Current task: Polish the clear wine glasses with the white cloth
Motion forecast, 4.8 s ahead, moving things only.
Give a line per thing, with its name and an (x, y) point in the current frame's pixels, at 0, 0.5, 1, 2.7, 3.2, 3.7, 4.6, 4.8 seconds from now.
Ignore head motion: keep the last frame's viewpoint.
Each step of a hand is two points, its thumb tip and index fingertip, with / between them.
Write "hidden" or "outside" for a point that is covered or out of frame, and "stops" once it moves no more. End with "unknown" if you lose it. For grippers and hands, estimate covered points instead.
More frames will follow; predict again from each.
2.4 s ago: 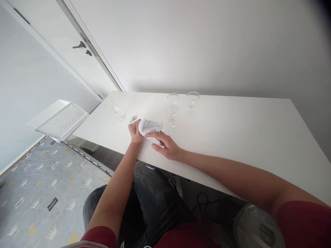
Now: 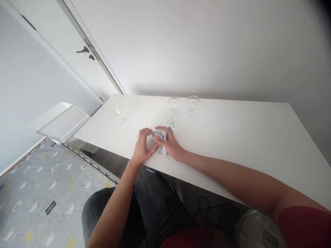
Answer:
white cloth: (160, 141) (152, 145) (158, 147) (155, 152) (157, 163) (180, 196) (175, 193) (174, 193)
clear wine glass: (152, 139) (142, 132) (146, 134) (143, 141) (138, 133) (191, 135) (196, 124) (196, 123)
left hand: (157, 142)/(153, 129) (139, 131)/(140, 124) (137, 129)/(146, 124) (143, 148)/(135, 130) (140, 143)/(128, 120) (198, 141)/(193, 126) (187, 141)/(189, 138) (189, 146)/(193, 141)
right hand: (155, 136)/(155, 129) (154, 141)/(151, 128) (157, 135)/(154, 144) (152, 154)/(149, 147) (154, 164)/(154, 162) (157, 187)/(146, 173) (174, 197)/(166, 199) (174, 196)/(163, 198)

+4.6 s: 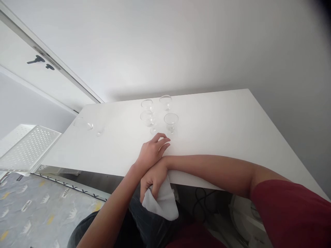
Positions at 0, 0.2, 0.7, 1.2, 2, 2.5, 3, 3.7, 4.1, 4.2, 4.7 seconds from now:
white cloth: (162, 202) (161, 203) (160, 202) (161, 202) (161, 202) (161, 202) (133, 190) (131, 159) (134, 154) (132, 151) (130, 150)
clear wine glass: (90, 126) (90, 126) (90, 126) (90, 126) (90, 126) (90, 126) (90, 126) (85, 128) (108, 152) (108, 155) (111, 158)
left hand: (167, 143)/(169, 140) (171, 147)/(174, 141) (172, 146)/(174, 138) (171, 146)/(174, 138) (171, 146)/(174, 138) (171, 146)/(175, 138) (96, 140)/(98, 138) (79, 133)/(87, 128) (114, 150)/(108, 145) (119, 153)/(110, 147) (125, 157)/(112, 150)
right hand: (161, 207)/(153, 212) (161, 206)/(150, 211) (160, 206)/(150, 211) (159, 205)/(150, 210) (159, 205)/(150, 209) (160, 206)/(151, 208) (150, 191)/(126, 198) (136, 145)/(135, 141) (141, 139)/(147, 136) (141, 142)/(147, 135) (134, 160)/(129, 135)

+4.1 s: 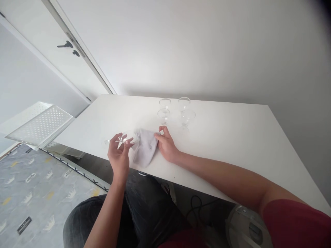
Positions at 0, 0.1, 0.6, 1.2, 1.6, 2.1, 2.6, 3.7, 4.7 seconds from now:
clear wine glass: (123, 141) (124, 142) (129, 145) (129, 143) (130, 142) (130, 146) (135, 153) (128, 156) (126, 154)
left hand: (128, 140)/(122, 134) (133, 143)/(125, 136) (138, 148)/(127, 139) (137, 147)/(132, 138) (142, 146)/(135, 137) (140, 150)/(135, 138) (138, 163)/(135, 144) (128, 166)/(133, 173) (128, 165)/(134, 172)
right hand: (155, 134)/(160, 132) (154, 137)/(160, 132) (147, 152)/(144, 128) (149, 153)/(142, 130) (146, 155)/(142, 130) (145, 154)/(141, 135) (145, 149)/(145, 137) (152, 150)/(145, 136) (147, 151)/(142, 141)

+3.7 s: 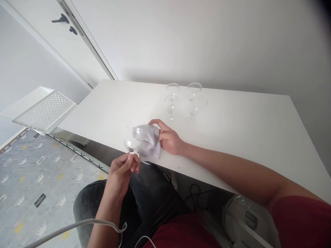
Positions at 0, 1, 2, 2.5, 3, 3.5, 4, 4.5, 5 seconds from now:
white cloth: (148, 141) (150, 140) (149, 138) (156, 141) (154, 164) (157, 167) (155, 146) (166, 161) (158, 182)
clear wine glass: (132, 143) (132, 141) (147, 141) (157, 122) (143, 147) (143, 150) (142, 161) (139, 163) (117, 141)
left hand: (132, 154)/(137, 161) (132, 153)/(139, 160) (159, 149)/(158, 156) (138, 148)/(131, 138) (157, 145)/(150, 143) (157, 146)/(152, 143) (159, 157)/(148, 144) (153, 179)/(147, 152) (102, 141)/(106, 126)
right hand: (157, 139)/(150, 124) (152, 139)/(146, 129) (157, 130)/(149, 137) (152, 130)/(150, 137) (145, 166)/(145, 160) (145, 167)/(145, 159) (152, 128)/(150, 144) (149, 136)/(153, 152) (140, 173)/(143, 177)

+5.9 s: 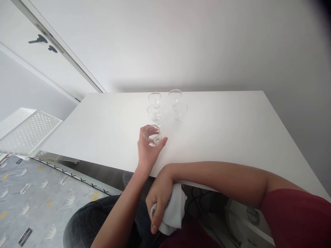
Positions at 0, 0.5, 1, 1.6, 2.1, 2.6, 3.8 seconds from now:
white cloth: (172, 210) (172, 210) (173, 210) (172, 208) (172, 207) (167, 204) (150, 181)
left hand: (166, 137)/(154, 129) (159, 144)/(155, 137) (158, 144)/(156, 137) (158, 144)/(156, 138) (153, 148)/(148, 138) (132, 127)/(130, 122) (130, 128)/(129, 123)
right hand: (160, 231)/(159, 234) (168, 227)/(163, 231) (168, 228)/(161, 233) (157, 229)/(158, 232) (158, 228)/(159, 231) (151, 223)/(154, 220) (131, 177)/(140, 173)

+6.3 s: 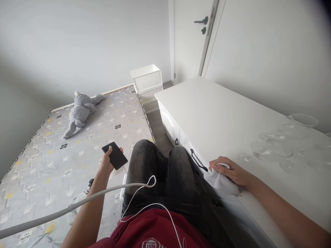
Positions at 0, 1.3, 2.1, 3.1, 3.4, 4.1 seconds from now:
smartphone with white cable: (115, 156) (152, 157) (158, 155) (159, 156) (159, 156) (157, 159)
left hand: (114, 147)/(118, 149) (142, 136)/(157, 141) (149, 135)/(162, 138) (150, 135)/(163, 138) (150, 136)/(163, 139) (145, 135)/(163, 143)
right hand: (211, 164)/(213, 173) (212, 172)/(214, 178) (211, 170)/(216, 181) (212, 170)/(219, 182) stops

